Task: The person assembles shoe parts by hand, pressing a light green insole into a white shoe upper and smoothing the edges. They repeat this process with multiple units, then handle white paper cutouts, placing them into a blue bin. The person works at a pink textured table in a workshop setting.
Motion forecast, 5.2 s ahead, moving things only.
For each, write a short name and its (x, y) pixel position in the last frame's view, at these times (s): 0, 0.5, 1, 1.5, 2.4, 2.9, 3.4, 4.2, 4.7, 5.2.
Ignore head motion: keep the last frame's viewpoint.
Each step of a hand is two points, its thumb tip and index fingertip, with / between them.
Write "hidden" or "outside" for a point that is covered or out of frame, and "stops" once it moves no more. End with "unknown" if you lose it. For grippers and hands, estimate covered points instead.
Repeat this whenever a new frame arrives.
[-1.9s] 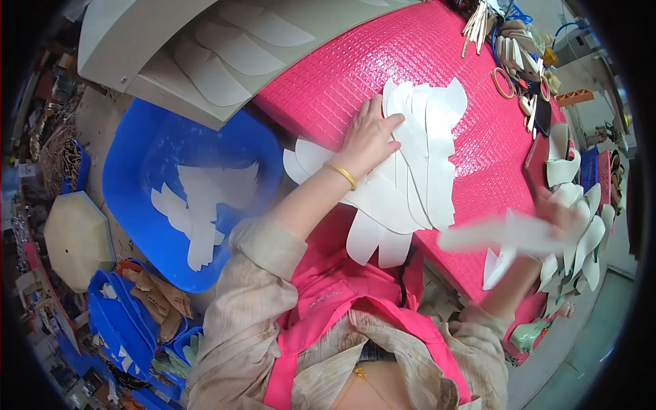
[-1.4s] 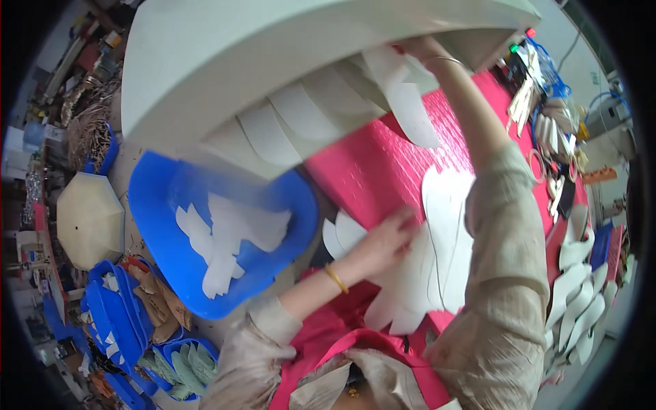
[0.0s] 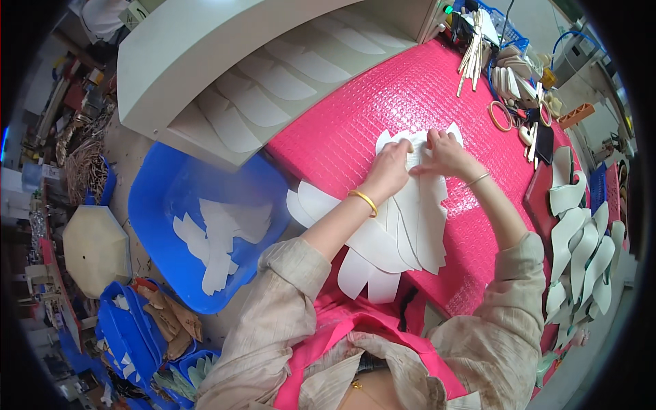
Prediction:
white curved cutout: (430, 195) (492, 201) (455, 161) (347, 48) (370, 31) hidden hidden hidden hidden hidden
stack of white cutouts: (385, 217) (390, 223) (383, 207) (383, 207) (385, 216) (253, 324) (200, 242) (225, 231) stops
left hand: (400, 164)/(408, 150) (412, 183)/(417, 168) (478, 201)/(486, 181) (306, 20)/(309, 19) (363, 268)/(369, 264) (185, 350)/(200, 331) (188, 267)/(192, 262) (184, 290)/(190, 278) (224, 386)/(232, 386) (182, 390)/(190, 393)
right hand: (415, 170)/(434, 145) (510, 199)/(504, 199) (469, 193)/(462, 176) (366, 56)/(366, 50) (425, 93)/(423, 87) (454, 188)/(450, 183) (390, 162)/(389, 132) (387, 174)/(386, 147) (318, 222)/(319, 206) (235, 247)/(242, 240)

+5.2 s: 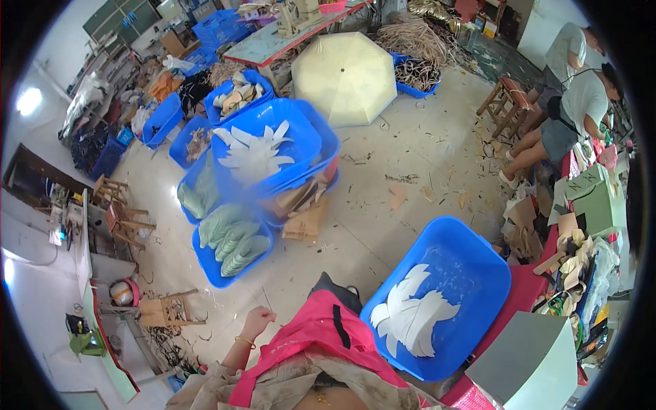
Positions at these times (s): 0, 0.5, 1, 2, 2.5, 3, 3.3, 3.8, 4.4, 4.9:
left hand: (276, 316)/(273, 319) (312, 218)/(308, 221) (342, 132)/(338, 138) (412, 54)/(410, 54) (470, 22)/(469, 23) (465, 35)/(463, 35) (467, 29)/(465, 30) (482, 4)/(481, 6) outside/(471, 1) outside
right hand: (409, 340)/(411, 339) (412, 274)/(410, 278) (421, 124)/(419, 125) (496, 75)/(495, 76) (507, 68)/(506, 70) (515, 47)/(515, 49) (509, 31)/(507, 32) (514, 38)/(514, 38) (470, 2)/(469, 3) (459, 3)/(460, 4)

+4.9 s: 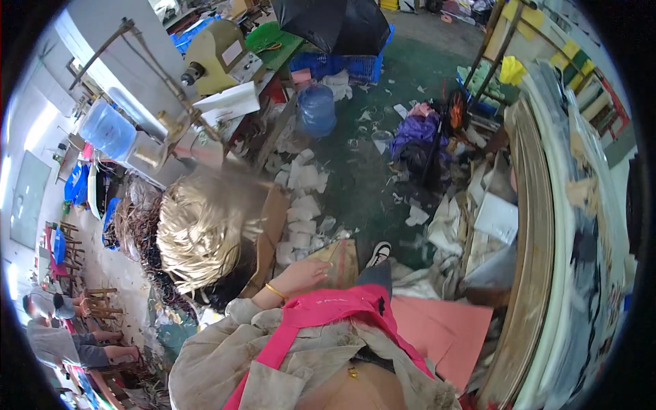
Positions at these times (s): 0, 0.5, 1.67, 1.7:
open black umbrella: (333, 18) (333, 18) (325, 8) (324, 8)
left hand: (326, 278)/(329, 266) (339, 136)/(335, 133) (340, 30)/(336, 33) (336, 31)/(333, 34)
right hand: (395, 334)/(392, 337) (422, 154)/(420, 156) outside outside

